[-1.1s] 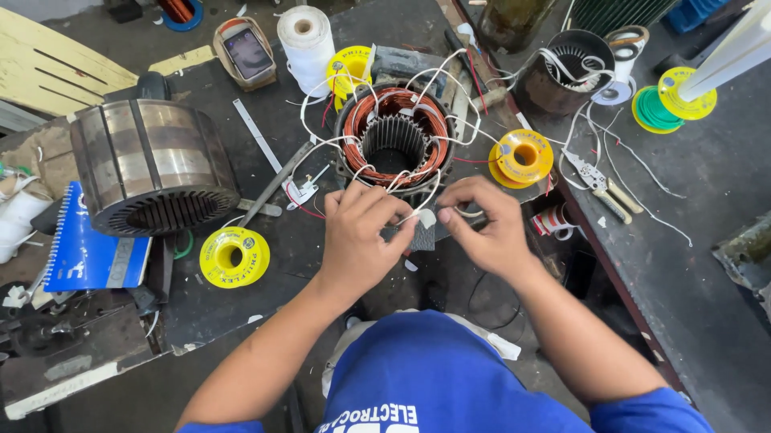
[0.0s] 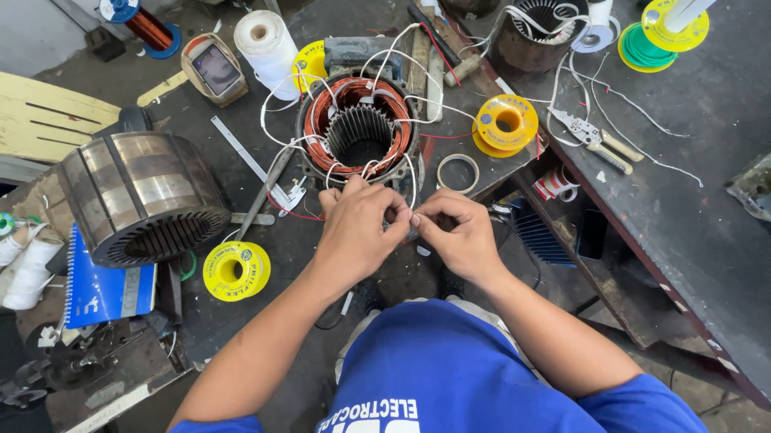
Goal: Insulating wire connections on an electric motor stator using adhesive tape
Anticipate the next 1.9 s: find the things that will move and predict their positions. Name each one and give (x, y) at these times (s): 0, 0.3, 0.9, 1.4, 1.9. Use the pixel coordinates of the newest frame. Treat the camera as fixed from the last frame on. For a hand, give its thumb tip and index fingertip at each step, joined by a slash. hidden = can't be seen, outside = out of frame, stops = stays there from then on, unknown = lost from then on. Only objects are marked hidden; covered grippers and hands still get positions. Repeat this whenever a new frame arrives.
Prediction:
small piece of masking tape: (403, 233) (406, 240) (430, 222) (405, 228) (396, 227)
left hand: (404, 217)/(400, 221) (401, 203)/(397, 208) (396, 199)/(391, 199) (373, 234)/(376, 215) (386, 221)/(383, 219)
right hand: (412, 215)/(411, 219) (411, 239)/(412, 247) (437, 223)/(433, 220) (405, 241)/(405, 220) (399, 225)/(422, 202)

